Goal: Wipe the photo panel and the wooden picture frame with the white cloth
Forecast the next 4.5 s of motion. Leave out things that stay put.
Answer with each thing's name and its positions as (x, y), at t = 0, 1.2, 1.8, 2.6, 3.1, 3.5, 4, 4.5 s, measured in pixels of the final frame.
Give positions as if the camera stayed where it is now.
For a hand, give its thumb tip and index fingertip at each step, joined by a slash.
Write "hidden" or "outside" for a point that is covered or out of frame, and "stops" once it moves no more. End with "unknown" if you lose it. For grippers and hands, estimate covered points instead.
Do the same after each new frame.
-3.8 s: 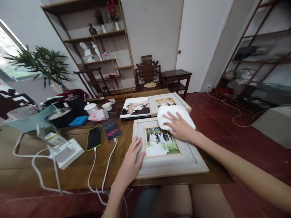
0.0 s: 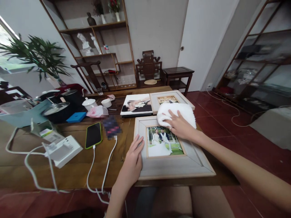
white fluffy cloth: (176, 116) (177, 138) (169, 121) (166, 122) (158, 137) (191, 147) (149, 113) (186, 117)
left hand: (140, 152)/(147, 141) (140, 152)/(147, 140) (140, 153)/(148, 141) (140, 152)/(146, 140) (137, 146)/(137, 132) (143, 149)/(143, 136) (145, 151)/(148, 141) (144, 150)/(148, 142)
right hand: (172, 128)/(162, 123) (184, 158)/(164, 157) (172, 135)/(155, 130) (182, 135)/(163, 128) (152, 158)/(146, 153) (200, 166)/(182, 169) (159, 124)/(146, 127) (194, 126)/(182, 131)

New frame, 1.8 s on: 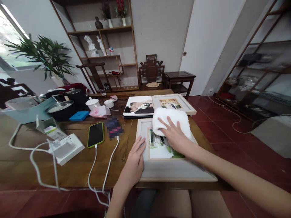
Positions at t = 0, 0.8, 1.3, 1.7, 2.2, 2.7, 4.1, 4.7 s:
white fluffy cloth: (171, 123) (168, 124) (160, 139) (193, 150) (152, 115) (188, 120) (180, 159) (199, 159)
left hand: (141, 153)/(149, 142) (141, 153)/(148, 141) (139, 146)/(139, 133) (144, 150)/(146, 137) (147, 152)/(150, 143) (145, 151)/(150, 143) (142, 150)/(149, 142) (143, 149)/(149, 142)
right hand: (174, 138)/(157, 131) (184, 137)/(165, 130) (154, 159)/(148, 154) (201, 169)/(183, 172) (161, 126)/(148, 128) (196, 130)/(183, 134) (173, 185)/(162, 176) (197, 183)/(184, 179)

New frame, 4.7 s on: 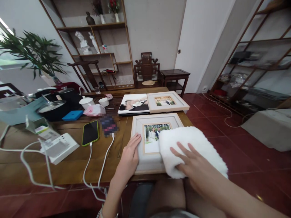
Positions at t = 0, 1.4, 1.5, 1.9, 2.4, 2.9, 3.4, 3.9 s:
white fluffy cloth: (190, 151) (177, 114) (180, 106) (173, 119) (183, 141) (179, 128) (181, 134) (180, 143)
right hand: (188, 173)/(176, 171) (183, 120)/(171, 121) (190, 115)/(178, 114) (177, 131)/(166, 130) (189, 161)/(171, 154) (182, 144)/(168, 141) (182, 152)/(168, 144) (189, 162)/(172, 161)

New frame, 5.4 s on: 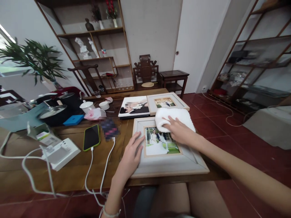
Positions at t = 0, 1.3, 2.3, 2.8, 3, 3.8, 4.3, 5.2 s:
white fluffy cloth: (174, 120) (179, 155) (176, 161) (164, 133) (175, 163) (148, 123) (182, 125) (192, 137)
left hand: (142, 145)/(146, 138) (139, 152)/(145, 141) (140, 153)/(145, 141) (141, 153)/(145, 140) (140, 152)/(144, 140) (141, 153)/(145, 141) (141, 152)/(146, 142) (139, 152)/(145, 142)
right hand: (175, 132)/(160, 126) (185, 180)/(166, 175) (179, 191)/(163, 182) (166, 148)/(152, 144) (179, 192)/(163, 184) (152, 135)/(140, 135) (190, 139)/(175, 139) (195, 151)/(178, 147)

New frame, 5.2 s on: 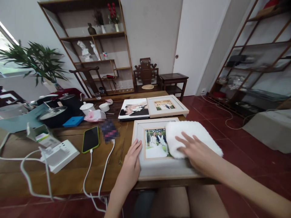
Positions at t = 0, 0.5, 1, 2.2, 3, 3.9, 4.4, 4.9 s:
white fluffy cloth: (191, 139) (163, 158) (162, 159) (177, 120) (177, 138) (169, 142) (173, 142) (165, 122)
left hand: (138, 155)/(144, 144) (138, 153)/(143, 143) (136, 151)/(140, 139) (136, 155)/(142, 143) stops
right hand: (194, 154)/(178, 150) (155, 183)/(148, 175) (155, 183)/(150, 181) (184, 128)/(173, 127) (185, 156)/(164, 150) (170, 162)/(157, 157) (173, 162)/(159, 158) (164, 134)/(153, 131)

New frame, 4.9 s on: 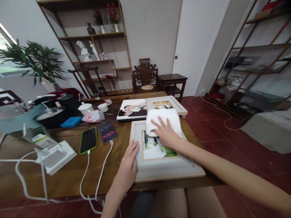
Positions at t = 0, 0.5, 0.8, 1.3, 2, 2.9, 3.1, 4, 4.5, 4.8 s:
white fluffy cloth: (163, 123) (172, 170) (163, 134) (160, 141) (158, 124) (176, 119) (147, 112) (172, 121) (187, 152) (177, 130)
left hand: (134, 157)/(142, 144) (134, 157)/(140, 143) (134, 157)/(141, 145) (134, 157)/(140, 144) (137, 153)/(137, 140) (142, 156)/(145, 144) stops
right hand: (163, 135)/(152, 132) (175, 194)/(161, 191) (170, 149)/(153, 147) (158, 157)/(147, 152) (155, 138)/(146, 133) (182, 124)/(168, 120) (153, 125)/(142, 126) (180, 129)/(169, 126) (196, 171)/(177, 171) (181, 144)/(166, 137)

